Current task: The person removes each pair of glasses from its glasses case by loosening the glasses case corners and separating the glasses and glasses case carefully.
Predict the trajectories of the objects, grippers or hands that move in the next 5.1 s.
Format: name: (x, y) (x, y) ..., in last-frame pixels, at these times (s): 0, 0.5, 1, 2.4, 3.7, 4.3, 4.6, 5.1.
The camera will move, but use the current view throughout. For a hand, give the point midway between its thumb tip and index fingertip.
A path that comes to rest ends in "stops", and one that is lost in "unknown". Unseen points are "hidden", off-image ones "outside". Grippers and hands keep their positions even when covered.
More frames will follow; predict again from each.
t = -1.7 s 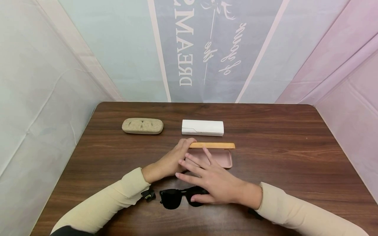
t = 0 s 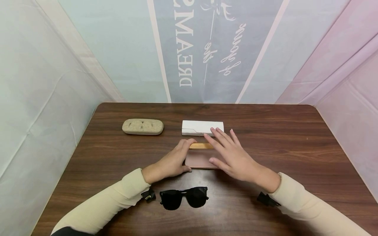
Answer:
right hand: (210, 148) (218, 139) (224, 137) (223, 145) (223, 155) (223, 162) stops

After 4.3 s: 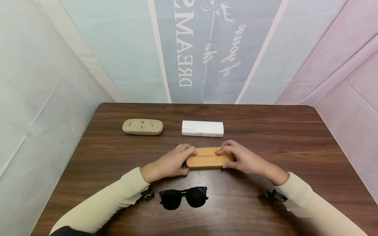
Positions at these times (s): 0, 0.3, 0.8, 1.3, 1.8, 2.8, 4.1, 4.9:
wood-grain orange glasses case: (209, 158) (209, 158) (209, 158) (210, 158) (210, 157) (220, 153) (241, 143) (255, 138)
left hand: (196, 164) (196, 164) (198, 164) (198, 164) (198, 164) (208, 159) (228, 149) (243, 143)
right hand: (223, 162) (222, 162) (222, 164) (223, 163) (223, 163) (235, 157) (256, 147) (270, 141)

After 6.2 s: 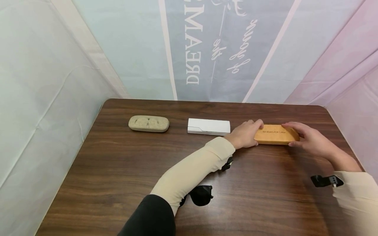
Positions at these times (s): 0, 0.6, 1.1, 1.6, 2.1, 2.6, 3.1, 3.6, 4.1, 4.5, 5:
wood-grain orange glasses case: (275, 134) (273, 131) (272, 127) stops
left hand: (265, 137) (265, 135) (265, 133) (266, 134) (266, 134) (269, 131) (275, 124) (266, 119) (247, 116) (234, 116) (219, 118)
right hand: (291, 135) (289, 134) (290, 132) (290, 132) (290, 132) (290, 130) (288, 125) (280, 126) (274, 127) (264, 127) (256, 126)

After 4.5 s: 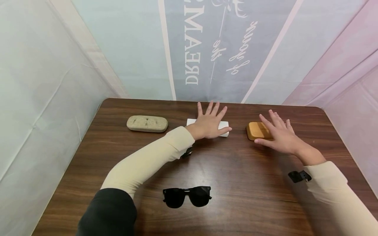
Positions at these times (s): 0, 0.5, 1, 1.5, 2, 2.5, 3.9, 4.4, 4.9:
white glasses case: (208, 128) (208, 128) (208, 128) (208, 128) (210, 129) (211, 128) (211, 137) stops
left hand: (233, 117) (218, 119) unknown
right hand: (262, 128) (254, 127) (243, 126) (231, 129) (224, 129) (224, 128) (224, 135) stops

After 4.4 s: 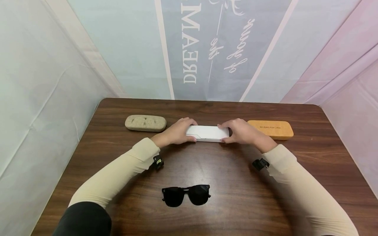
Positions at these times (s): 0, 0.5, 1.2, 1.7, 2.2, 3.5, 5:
right hand: (223, 133) (223, 135) (224, 138) (224, 137) (224, 134) (224, 124) (216, 127)

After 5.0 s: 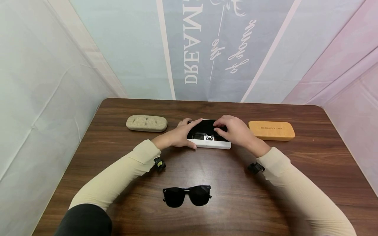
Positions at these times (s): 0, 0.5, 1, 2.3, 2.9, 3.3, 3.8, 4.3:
clear-lens eyeglasses: (209, 137) (209, 137) (207, 137) (207, 135) (207, 134) (209, 132) (214, 132) (218, 131)
right hand: (217, 128) (212, 133) (210, 136) (210, 136) (210, 133) (213, 132) (219, 132) (223, 130)

